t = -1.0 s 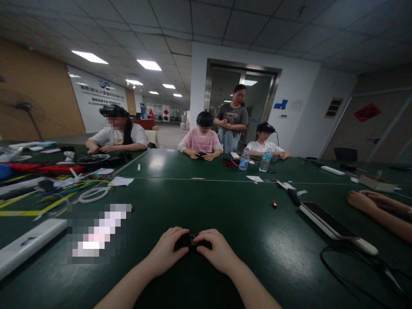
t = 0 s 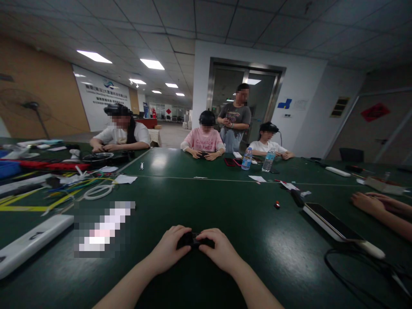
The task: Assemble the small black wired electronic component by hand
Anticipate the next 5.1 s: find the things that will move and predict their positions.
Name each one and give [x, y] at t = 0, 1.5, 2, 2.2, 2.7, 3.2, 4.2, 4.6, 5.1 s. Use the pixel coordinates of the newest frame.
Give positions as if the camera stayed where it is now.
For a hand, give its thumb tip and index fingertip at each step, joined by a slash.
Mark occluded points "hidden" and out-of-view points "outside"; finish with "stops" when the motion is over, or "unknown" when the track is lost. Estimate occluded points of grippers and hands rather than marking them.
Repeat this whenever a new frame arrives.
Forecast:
tiny gray square chip: [196, 239] [196, 241] [197, 241] [196, 241] [196, 240] [195, 241] [196, 241] [197, 238] [207, 229]
right hand: [201, 248]/[196, 240] [202, 248]/[197, 238] [201, 248]/[196, 238] [201, 248]/[197, 237] [199, 250]/[196, 235] [198, 249]/[194, 238] [197, 247]/[194, 240] [200, 244]/[196, 237] [209, 233]/[207, 226]

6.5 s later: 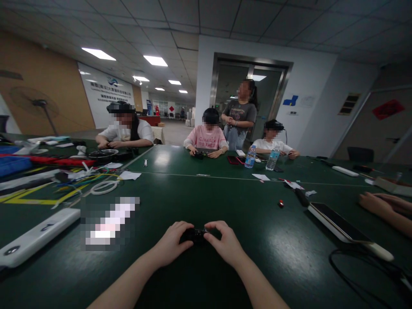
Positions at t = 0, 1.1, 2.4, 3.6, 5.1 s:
tiny gray square chip: [205, 231] [198, 239] [198, 238] [198, 238] [221, 219]
right hand: [207, 235]/[205, 228] [198, 247]/[195, 237] [202, 246]/[196, 236] [199, 245]/[197, 234] [221, 222]/[220, 216]

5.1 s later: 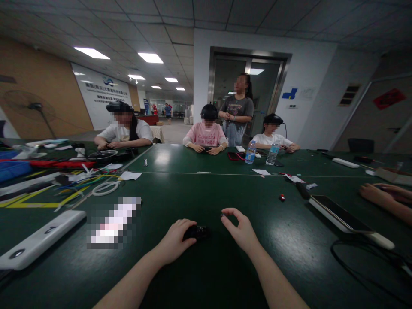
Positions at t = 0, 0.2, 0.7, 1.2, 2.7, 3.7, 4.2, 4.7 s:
tiny gray square chip: [223, 215] [225, 213] [224, 214] [221, 216] [201, 233] stops
right hand: [223, 218]/[222, 212] [225, 216]/[224, 211] [225, 218]/[222, 211] [222, 220]/[220, 213] [202, 238]/[199, 231] [216, 217]/[212, 220] stops

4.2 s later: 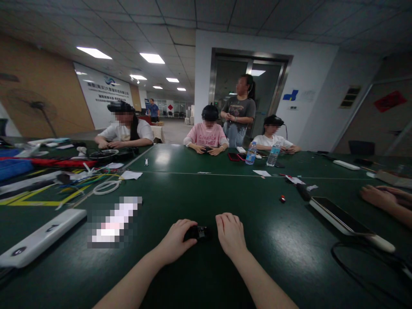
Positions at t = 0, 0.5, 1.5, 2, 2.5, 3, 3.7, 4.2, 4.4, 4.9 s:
tiny gray square chip: [202, 233] [202, 233] [202, 233] [202, 233] [201, 234] [201, 234] [207, 225] [223, 216] [227, 213] [228, 213]
right hand: [218, 216]/[215, 219] [217, 217]/[215, 221] [218, 218]/[217, 217] [216, 221]/[215, 222] [204, 240]/[201, 232] [203, 241]/[201, 232] [210, 229]/[209, 222] [223, 219]/[222, 214] [227, 217]/[227, 212] [228, 217]/[228, 212]

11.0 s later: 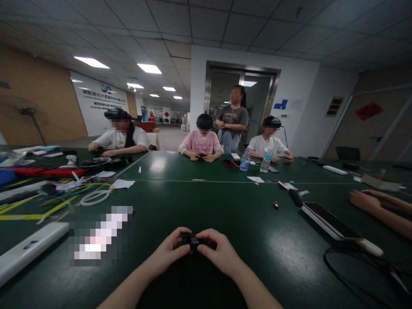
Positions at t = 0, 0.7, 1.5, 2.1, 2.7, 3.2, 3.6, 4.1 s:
tiny gray square chip: [194, 240] [194, 241] [194, 241] [196, 241] [212, 226] [221, 221] [220, 221] [212, 227]
right hand: [199, 248]/[195, 237] [198, 248]/[194, 240] [195, 250]/[194, 237] [196, 245]/[196, 238] [212, 229]/[210, 221] [222, 221]/[219, 217] [221, 221]/[219, 218] [212, 229]/[211, 223]

